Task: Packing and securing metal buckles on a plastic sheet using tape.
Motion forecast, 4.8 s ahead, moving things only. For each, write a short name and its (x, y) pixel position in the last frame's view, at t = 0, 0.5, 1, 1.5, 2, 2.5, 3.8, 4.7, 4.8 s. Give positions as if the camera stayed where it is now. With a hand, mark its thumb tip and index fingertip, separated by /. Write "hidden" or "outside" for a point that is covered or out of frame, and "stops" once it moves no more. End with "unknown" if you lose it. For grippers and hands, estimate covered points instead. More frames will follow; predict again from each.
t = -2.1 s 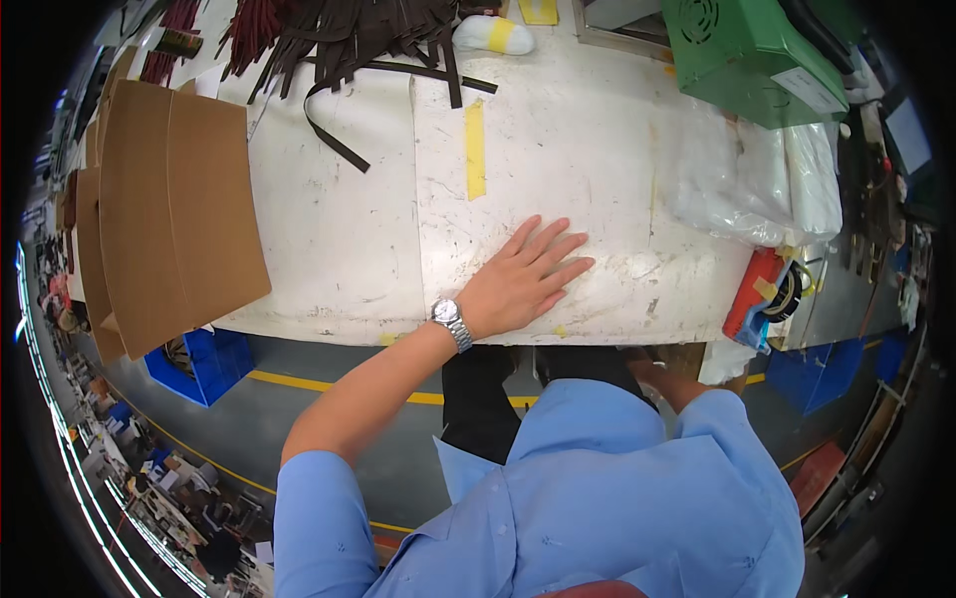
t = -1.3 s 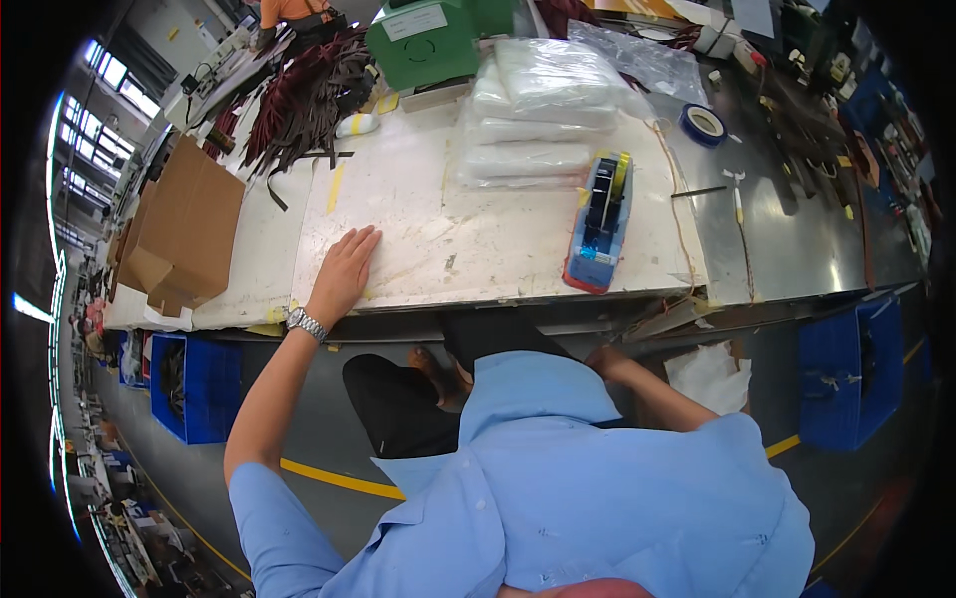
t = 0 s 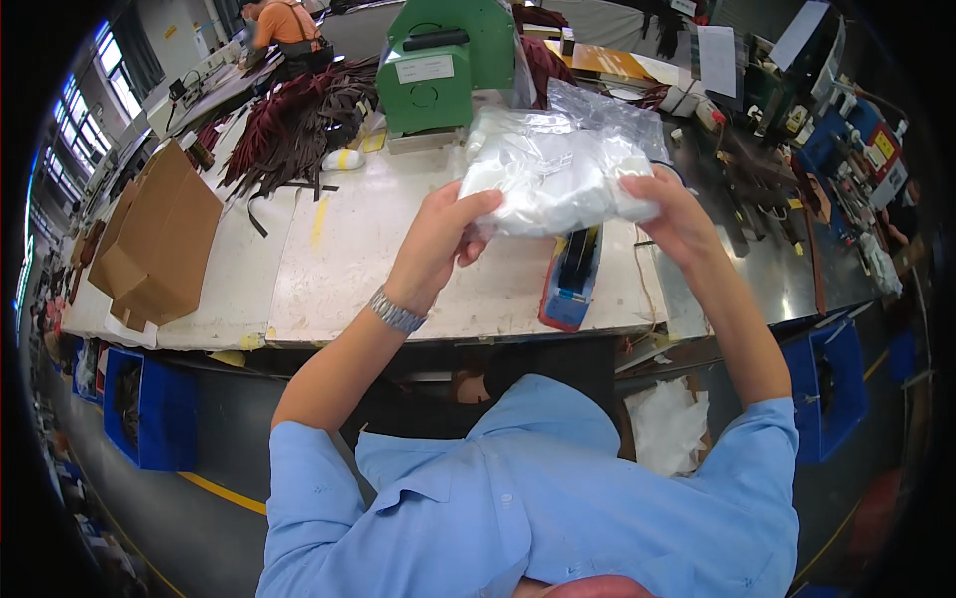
clear plastic packaging bag: (556, 179) (384, 277) (383, 289) (385, 287) (357, 278) (393, 276) (375, 272) (366, 299) (367, 300)
left hand: (500, 194)/(497, 204) (341, 288)/(341, 297) (342, 328)/(347, 334) (340, 319)/(347, 332) (311, 265)/(318, 283) (303, 227)/(311, 219) (377, 298)/(370, 303) (329, 285)/(327, 295) (326, 283)/(327, 293)
right hand: (628, 179)/(613, 164) (422, 303)/(421, 299) (442, 342)/(444, 297) (448, 343)/(430, 289) (418, 333)/(403, 285) (440, 296)/(435, 286) (421, 283)/(406, 267) (336, 289)/(324, 232) (337, 287)/(328, 230)

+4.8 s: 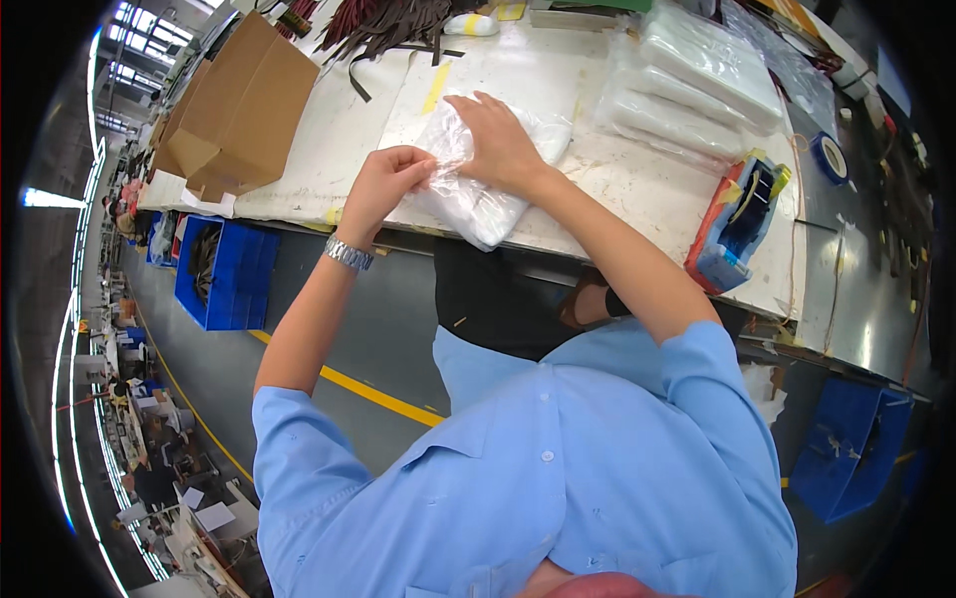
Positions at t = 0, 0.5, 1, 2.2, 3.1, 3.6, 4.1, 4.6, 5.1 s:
clear plastic packaging bag: (485, 187) (480, 182) (482, 179) (485, 165) (509, 174) stops
strip of clear tape: hidden hidden hidden (402, 282) (393, 281) (484, 320) (698, 391) hidden hidden
loose white wrapping sheet: (762, 392) (762, 392) (762, 392) (762, 392) (762, 392) (762, 392) (762, 392) (762, 392) (736, 416)
left hand: (439, 161)/(438, 172) (478, 149)/(466, 164) (475, 138)/(455, 166) (405, 293)/(406, 272) (384, 288)/(395, 305) (455, 322)/(472, 343) (686, 401)/(684, 398) (688, 383)/(686, 385) (687, 368)/(683, 376)
right hand: (451, 166)/(448, 100) (465, 150)/(487, 79) (478, 153)/(520, 82) (475, 255)/(462, 242) (464, 223)/(475, 219) (518, 343)/(510, 308) (716, 406)/(709, 405) (761, 435)/(764, 433) (706, 414)/(717, 411)

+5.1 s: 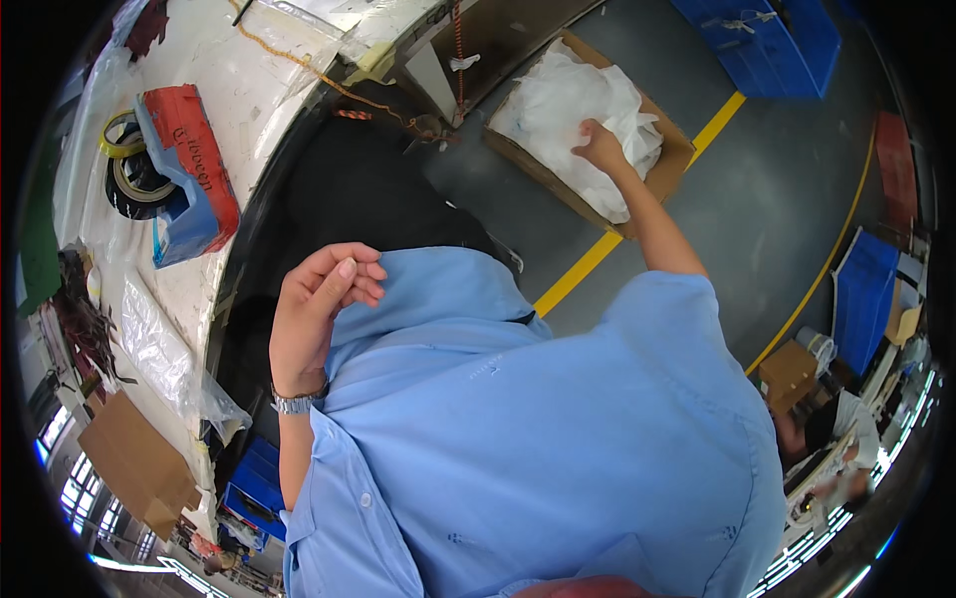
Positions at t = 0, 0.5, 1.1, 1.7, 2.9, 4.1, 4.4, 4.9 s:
clear plastic packaging bag: (167, 351) (167, 351) (167, 351) (167, 351) (167, 351) (173, 376) (175, 398) (158, 399)
loose white wrapping sheet: (580, 127) (595, 126) (599, 129) (619, 131) (610, 133) hidden hidden hidden
left hand: (349, 260)/(373, 254) (358, 237)/(386, 241) (359, 215)/(384, 225) (387, 202)/(411, 213) (375, 213)/(400, 219) (216, 424)/(215, 429) (220, 452)/(222, 450) (191, 418)/(173, 410)
right hand: (573, 147)/(581, 131) (639, 111)/(639, 119) (662, 122)/(656, 131) (665, 110)/(685, 98) (582, 147)/(579, 134) (231, 386)/(206, 407) (210, 406)/(192, 424) (201, 435)/(185, 458)

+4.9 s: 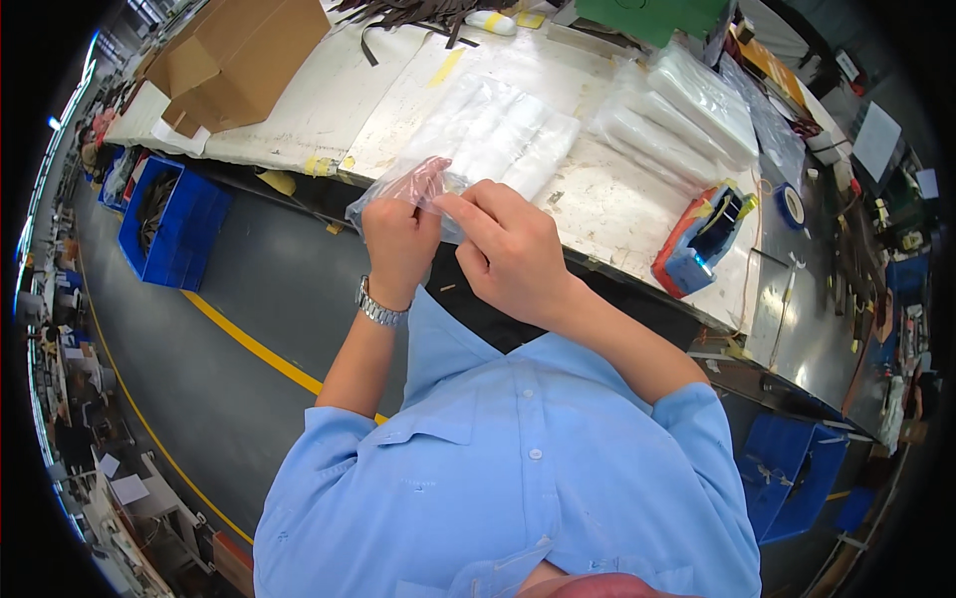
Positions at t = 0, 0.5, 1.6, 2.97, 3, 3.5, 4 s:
clear plastic packaging bag: (478, 149) (458, 167) (478, 148) (467, 143) (468, 146) (434, 146) (438, 148)
bunch of folded white plastic sheets: hidden hidden hidden (493, 159) (493, 162) (387, 153) (331, 172)
left hand: (440, 192)/(449, 164) (456, 197)/(437, 168) (470, 188)/(442, 135) (496, 157)/(497, 162) (498, 159)/(499, 163) (342, 173)/(353, 159) (288, 183)/(296, 182)
right hand: (476, 234)/(445, 202) (489, 142)/(490, 113) (541, 104)/(561, 129) (556, 98)/(551, 114) (556, 99)/(550, 115) (558, 103)/(558, 116) (556, 116)/(554, 121)

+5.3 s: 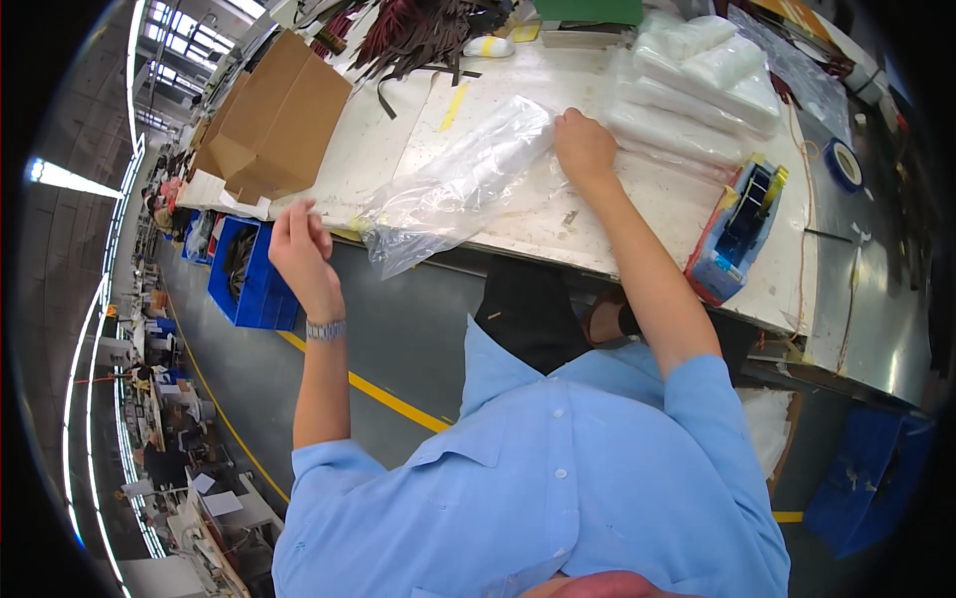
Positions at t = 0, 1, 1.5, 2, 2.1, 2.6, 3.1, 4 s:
clear plastic packaging bag: (460, 179) (498, 161) (476, 181) (482, 174) (485, 172) (492, 179) (469, 173) (499, 207)
bunch of folded white plastic sheets: (485, 152) (504, 144) (487, 159) (494, 160) (498, 159) (390, 235) outside (745, 57)
left hand: (298, 203)/(315, 204) (496, 195)/(473, 152) (464, 226)/(448, 178) (476, 214)/(456, 158) (480, 206)/(458, 154) (345, 283)/(375, 261) (315, 48)/(377, 1) (712, 73)/(700, 12)
right hand: (563, 123)/(566, 129) (568, 131)/(561, 130) (551, 146)/(549, 155) (529, 117)/(550, 141) (535, 110)/(550, 134) (547, 108)/(561, 122) (533, 120)/(545, 125) (518, 103)/(530, 86)

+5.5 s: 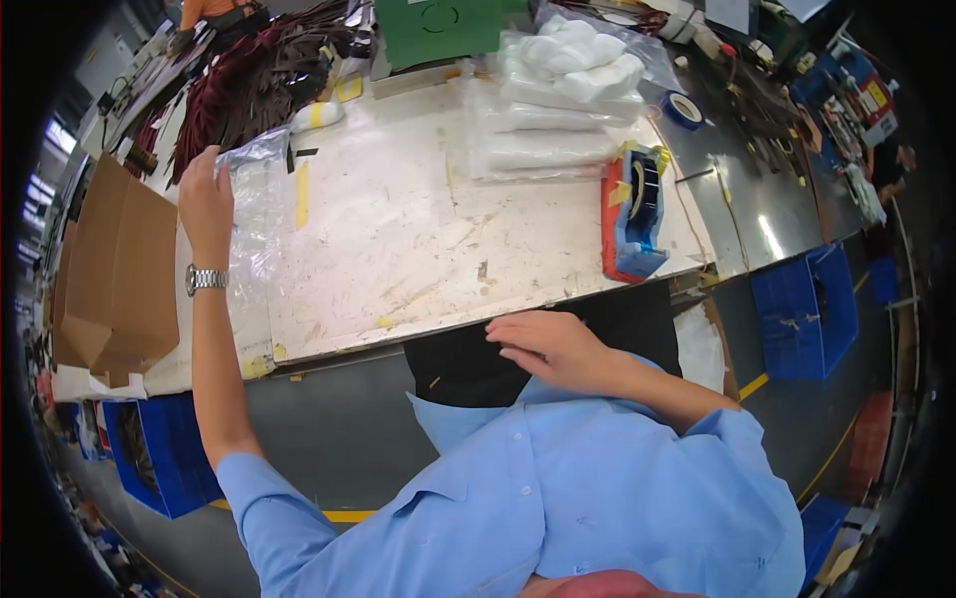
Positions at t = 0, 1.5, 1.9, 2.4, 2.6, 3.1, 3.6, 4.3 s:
clear plastic packaging bag: (257, 209) (239, 229) stops
thin metal cutting blade: (737, 191) (737, 191) (737, 191) (737, 191) (737, 191) (737, 191) (737, 191) (593, 273)
left hand: (224, 158)/(215, 147) (406, 233)/(417, 235) (413, 263)/(418, 253) (451, 273)/(443, 252) (457, 279)/(452, 269) (461, 275)/(453, 273) (446, 278)/(441, 275) (468, 282)/(456, 279)
right hand: (506, 354)/(495, 339) (535, 295)/(510, 249) (516, 268)/(519, 264) (511, 264)/(503, 237) (505, 267)/(495, 242) (487, 270)/(489, 241) (736, 195)/(737, 195) (629, 292)/(616, 276)

